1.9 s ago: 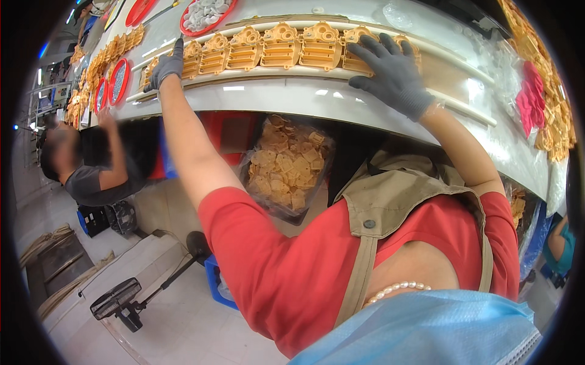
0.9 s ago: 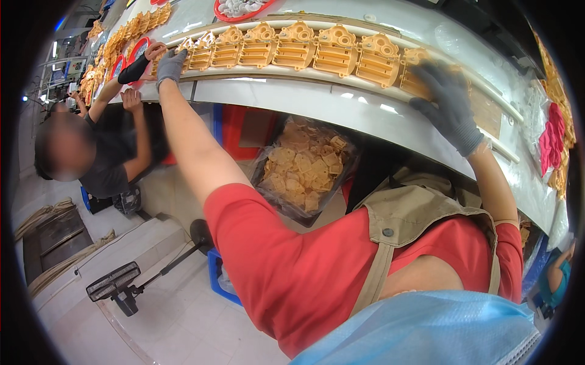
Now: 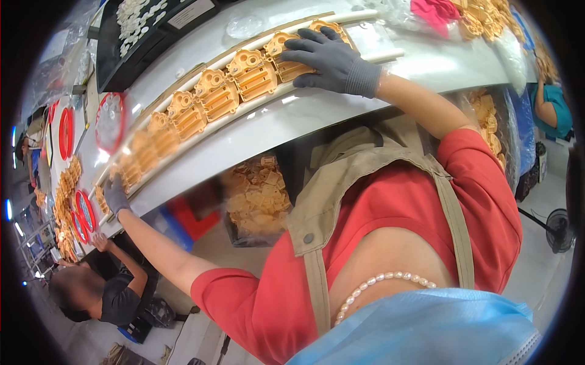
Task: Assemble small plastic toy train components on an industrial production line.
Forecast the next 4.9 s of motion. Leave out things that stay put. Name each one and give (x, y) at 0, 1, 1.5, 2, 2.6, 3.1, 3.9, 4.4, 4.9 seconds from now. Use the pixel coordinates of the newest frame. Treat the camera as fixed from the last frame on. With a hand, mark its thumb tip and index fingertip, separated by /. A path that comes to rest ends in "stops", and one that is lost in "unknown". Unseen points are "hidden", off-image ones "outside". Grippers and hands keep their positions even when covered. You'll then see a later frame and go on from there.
orange plastic gearbox housing: (329, 35) (338, 25) (361, 32) stops
orange plastic gearbox housing: (289, 57) (299, 48) (325, 42) stops
orange plastic gearbox housing: (252, 75) (262, 64) (286, 56) stops
orange plastic gearbox housing: (217, 94) (225, 85) (247, 75) stops
orange plastic gearbox housing: (186, 115) (193, 107) (212, 96) stops
orange plastic gearbox housing: (163, 135) (169, 127) (183, 118) stops
orange plastic gearbox housing: (144, 152) (148, 146) (160, 137) stops
orange plastic gearbox housing: (130, 169) (134, 162) (143, 155) stops
orange plastic gearbox housing: (118, 177) (125, 168) (126, 167) (129, 171) stops
left hand: (115, 171)/(114, 172) (120, 170)/(118, 173) (121, 171)/(112, 180) (148, 182)/(138, 186) (149, 178)/(139, 184) (161, 169)/(148, 172) (174, 160)/(163, 158) stops
right hand: (297, 80)/(283, 53) (310, 65)/(299, 40) (371, 43)/(366, 22) (409, 52)/(408, 43) (416, 54)/(412, 48) outside outside outside outside

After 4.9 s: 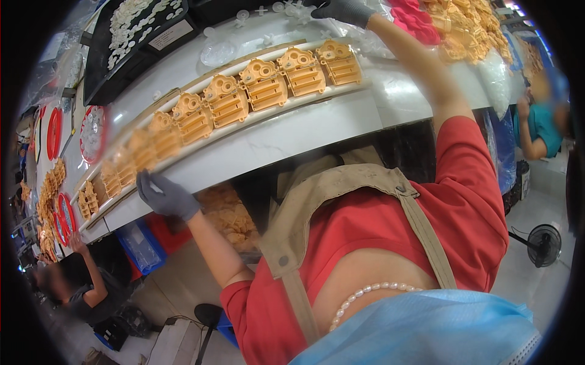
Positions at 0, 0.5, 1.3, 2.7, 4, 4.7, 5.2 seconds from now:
left hand: (151, 174)/(144, 171) (151, 173)/(144, 171) (153, 174)/(147, 172) (151, 163)/(142, 159) (168, 150)/(160, 143) (172, 150)/(165, 141) (173, 151)/(166, 142)
right hand: (317, 14)/(308, 4) (312, 18)/(307, 14) (229, 39)/(235, 37) (237, 19)/(234, 22) (338, 32)/(341, 29) (236, 40)/(237, 38) (218, 46)/(219, 43)

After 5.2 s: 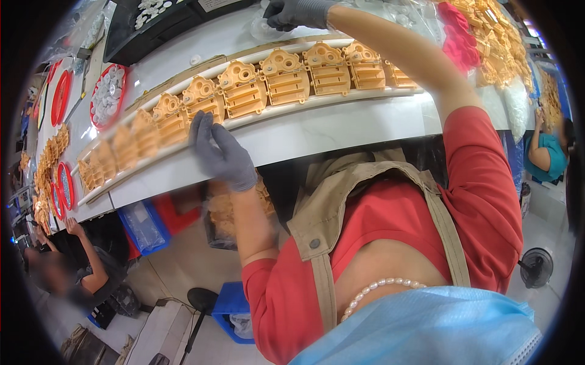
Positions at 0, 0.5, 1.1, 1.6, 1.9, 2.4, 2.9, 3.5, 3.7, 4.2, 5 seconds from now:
small white plastic gear: hidden (350, 36) (368, 54) stops
small white plastic gear: hidden hidden hidden hidden hidden hidden (268, 7) (332, 53) stops
left hand: (212, 127)/(206, 115) (209, 123)/(199, 115) (208, 123)/(198, 114) (208, 125)/(202, 114) (210, 127)/(204, 115) (211, 128)/(204, 116) (210, 127)/(204, 115) (207, 126)/(200, 114) (208, 130)/(201, 118) (222, 117)/(218, 103) (314, 56)/(316, 48)
right hand: (267, 23)/(267, 21) (358, 33)/(351, 31) (363, 43)/(364, 41) (324, 14)/(327, 12) (284, 23)/(283, 21) (263, 25)/(262, 23) (272, 5)/(268, 12) (329, 51)/(330, 49) (323, 33)/(326, 32) outside (311, 0)/outside

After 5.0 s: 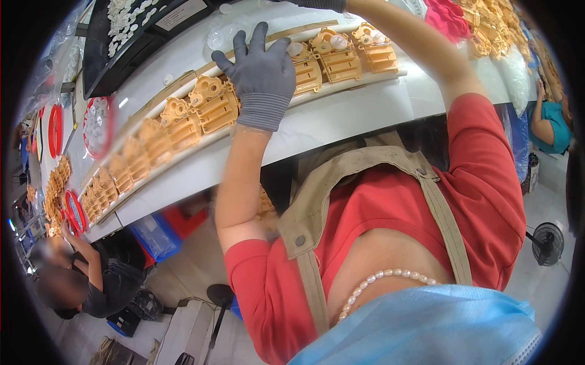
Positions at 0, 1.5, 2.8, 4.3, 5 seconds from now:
left hand: (283, 53)/(285, 43) (219, 121)/(216, 115) (235, 114)/(232, 107) (232, 115)/(229, 107) (196, 61)/(175, 48)
right hand: outside (236, 30)/(239, 25) (260, 61)/(252, 49) outside (274, 10)/(271, 1)

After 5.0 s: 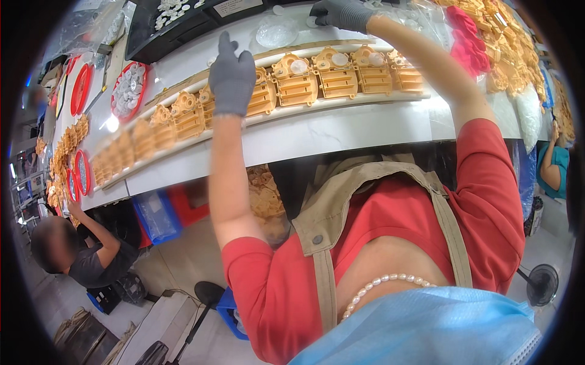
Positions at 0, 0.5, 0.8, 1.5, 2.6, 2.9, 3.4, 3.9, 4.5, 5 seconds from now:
left hand: (244, 50)/(226, 34) (238, 48)/(228, 31) (207, 52)/(198, 38) (259, 101)/(251, 87) (252, 105)/(253, 91) (252, 104)/(253, 91) (253, 108)/(252, 96) (239, 116)/(235, 110) stops
right hand: (320, 22)/(318, 13) (284, 26)/(290, 25) (281, 31)/(287, 28) (276, 23)/(276, 20) (270, 62)/(280, 54) (266, 61)/(268, 58) (281, 44)/(280, 41) (289, 7)/(281, 4) (273, 33)/(275, 28) (276, 29)/(274, 26)

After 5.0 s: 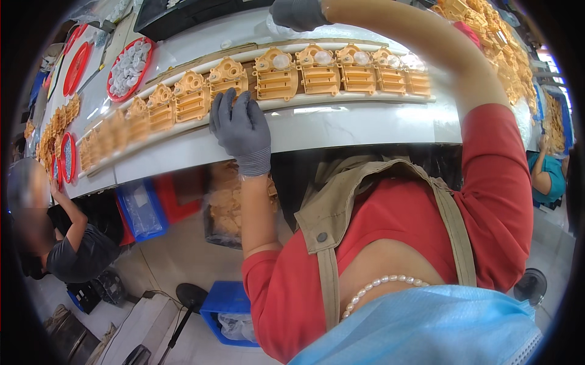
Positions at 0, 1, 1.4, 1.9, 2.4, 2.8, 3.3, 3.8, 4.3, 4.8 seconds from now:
orange plastic gearbox housing: (229, 82) (230, 84) (231, 83) (233, 79) (231, 83) (232, 82) (230, 82) (231, 83) (192, 97) (193, 96)
small white plastic gear: hidden hidden hidden hidden hidden hidden hidden (218, 44) (202, 73) (201, 76)
left hand: (249, 102)/(246, 94) (265, 98)/(251, 89) (266, 98)/(251, 87) (259, 101)/(251, 90) (256, 104)/(246, 93) (256, 103)/(247, 94) (255, 103)/(246, 94) (239, 106)/(222, 96) (238, 101)/(211, 99) (237, 102)/(212, 98)
right hand: (296, 20)/(293, 18) (251, 61)/(251, 55) (245, 58)/(251, 55) (362, 3)/(360, 3) (332, 11)/(336, 7) (283, 17)/(283, 15) (283, 18)/(286, 16) (218, 42)/(221, 45) (202, 67)/(208, 57) (196, 67)/(198, 63)

